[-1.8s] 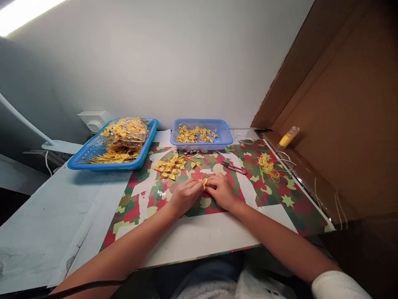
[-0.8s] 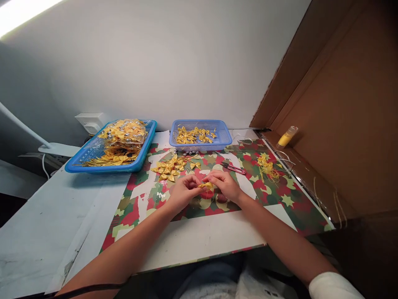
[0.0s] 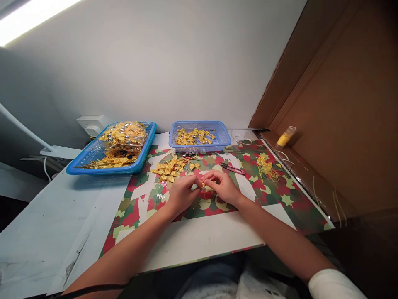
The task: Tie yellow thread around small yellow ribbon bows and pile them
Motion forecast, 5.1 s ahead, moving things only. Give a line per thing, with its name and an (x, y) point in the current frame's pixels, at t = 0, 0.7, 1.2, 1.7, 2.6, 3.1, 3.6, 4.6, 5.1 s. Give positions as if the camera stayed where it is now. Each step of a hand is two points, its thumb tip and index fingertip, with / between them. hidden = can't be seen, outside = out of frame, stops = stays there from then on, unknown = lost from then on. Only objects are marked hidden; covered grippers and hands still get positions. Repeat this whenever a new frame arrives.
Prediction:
yellow ribbon bow with silver bell: (204, 184) (198, 176) (205, 185) (204, 186) (202, 186) (206, 204) (216, 210) (215, 200) (211, 201)
needle with yellow thread: (206, 181) (257, 146) (256, 103) (219, 140) (242, 143) (237, 131) (214, 138) (210, 133) (206, 143)
left hand: (197, 186)/(199, 191) (193, 178)/(195, 180) (201, 187)/(198, 189) (208, 190)/(202, 187) (206, 189)/(202, 184) (205, 206)/(206, 210) (216, 227)/(210, 218) (215, 207)/(213, 212) (181, 170)/(183, 163)
right hand: (203, 180)/(203, 182) (252, 152)/(252, 156) (248, 108)/(250, 115) (224, 143)/(226, 151) (242, 141)/(245, 146) (235, 126)/(239, 134) (205, 135)/(208, 136) (203, 135)/(205, 136) (204, 146)/(202, 147)

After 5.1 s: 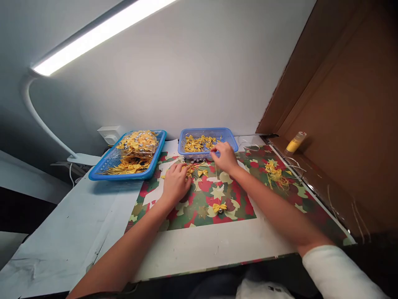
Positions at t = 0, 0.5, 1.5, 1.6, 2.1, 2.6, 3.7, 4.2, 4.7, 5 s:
needle with yellow thread: (215, 154) (214, 166) stops
short yellow cord loop: hidden hidden hidden hidden hidden (193, 179) (203, 189) (204, 191) stops
left hand: (190, 177)/(191, 170) (181, 174)/(181, 172) (206, 191)/(204, 180) (204, 190)/(203, 184) (201, 187)/(199, 194) (197, 180)/(194, 188) (205, 185)/(202, 183) (207, 187)/(205, 187) stops
right hand: (211, 153)/(210, 154) (200, 170)/(199, 173) (216, 182)/(214, 185) (217, 182)/(214, 185) (215, 183)/(213, 188) (216, 186)/(214, 190) (209, 190)/(214, 190) (211, 190)/(215, 191) (207, 191)/(212, 190) (210, 189)/(211, 197)

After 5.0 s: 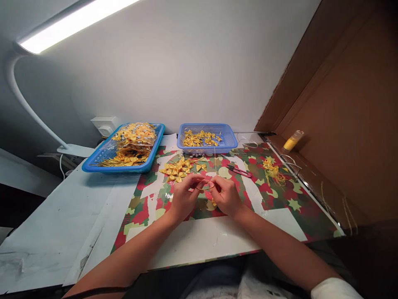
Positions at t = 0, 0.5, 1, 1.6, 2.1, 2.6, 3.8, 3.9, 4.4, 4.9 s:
yellow ribbon bow with silver bell: (214, 202) (214, 202) (214, 202) (214, 202) (214, 202) (214, 202) (217, 200) (217, 199) (206, 187) (205, 186)
short yellow cord loop: (206, 187) (206, 188) (207, 188) (209, 190) (210, 191) (210, 188) (213, 195) (213, 194) (210, 186) (209, 185)
left hand: (204, 182)/(204, 180) (205, 183)/(204, 181) (207, 186)/(207, 180) (209, 187)/(210, 186) (208, 187)/(210, 187) (208, 188)/(210, 187) (217, 204)/(212, 200) (216, 203)/(210, 200) (213, 187)/(207, 191) (213, 186)/(208, 189)
right hand: (211, 183)/(211, 191) (208, 184)/(209, 191) (210, 183)/(212, 195) (212, 184)/(212, 195) (211, 188)/(212, 194) (212, 183)/(216, 194) (216, 179)/(220, 187) (216, 179)/(220, 187) (213, 180)/(215, 189) (211, 181)/(214, 190)

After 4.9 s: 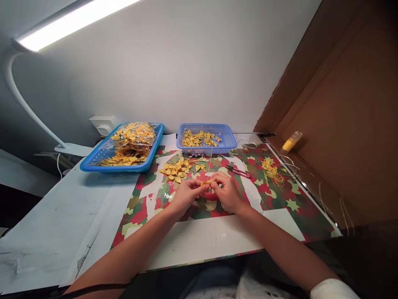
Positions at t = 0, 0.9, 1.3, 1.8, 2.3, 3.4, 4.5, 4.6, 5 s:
yellow ribbon bow with silver bell: (205, 186) (206, 186) (205, 186) (206, 188) (202, 181) (206, 189) (193, 168) stops
needle with yellow thread: (210, 161) (210, 161) (209, 161) (210, 163) (221, 173) (266, 161) (224, 217) (226, 206) (227, 170)
left hand: (212, 186)/(207, 189) (210, 186)/(204, 190) (208, 185)/(201, 189) (207, 190)/(201, 196) (203, 182)/(194, 188) (200, 191)/(202, 192) (193, 169)/(187, 172) (193, 169)/(189, 172) (194, 171)/(190, 174)
right hand: (211, 181)/(213, 190) (211, 183)/(214, 191) (210, 184)/(215, 193) (209, 182)/(208, 188) (230, 169)/(227, 177) (267, 152)/(268, 160) (225, 215)/(227, 222) (227, 207)/(227, 209) (228, 169)/(228, 165)

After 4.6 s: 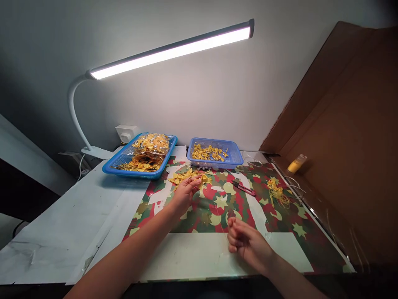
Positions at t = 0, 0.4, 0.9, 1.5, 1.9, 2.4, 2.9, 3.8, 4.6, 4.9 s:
yellow ribbon bow with silver bell: (203, 179) (204, 181) (206, 182) (205, 184) (204, 183) (207, 186) (206, 184) (218, 217) (214, 194) (215, 196)
needle with yellow thread: (231, 220) (234, 185) (251, 196) (264, 210) (255, 225) (256, 218) (256, 219) (217, 178) hidden hidden
short yellow cord loop: hidden hidden hidden hidden hidden (201, 190) (202, 197) (203, 214) (205, 195) (209, 203)
left hand: (202, 181)/(197, 183) (203, 183)/(199, 185) (204, 184)/(198, 188) (201, 191)/(203, 193) (205, 186)/(200, 191) (209, 189)/(201, 193) (205, 186)/(200, 184) (216, 217)/(209, 217) (215, 196)/(209, 198) (218, 198)/(214, 202)
right hand: (233, 222)/(232, 225) (235, 184)/(235, 180) (252, 198)/(252, 201) (266, 209)/(267, 216) (258, 225)/(256, 230) (259, 217)/(257, 222) (260, 215)/(259, 220) (219, 183)/(216, 183) (222, 198)/(221, 200) (219, 199)/(220, 201)

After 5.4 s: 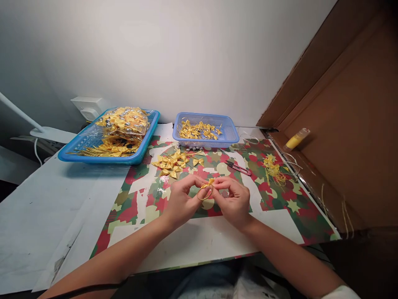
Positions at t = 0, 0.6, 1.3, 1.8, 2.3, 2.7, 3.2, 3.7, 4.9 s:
short yellow cord loop: (202, 196) (194, 176) (194, 176) (195, 176) (192, 178) stops
left hand: (212, 190)/(208, 192) (205, 181)/(196, 187) (205, 180)/(194, 187) (206, 182)/(197, 188) (206, 188)/(201, 189) stops

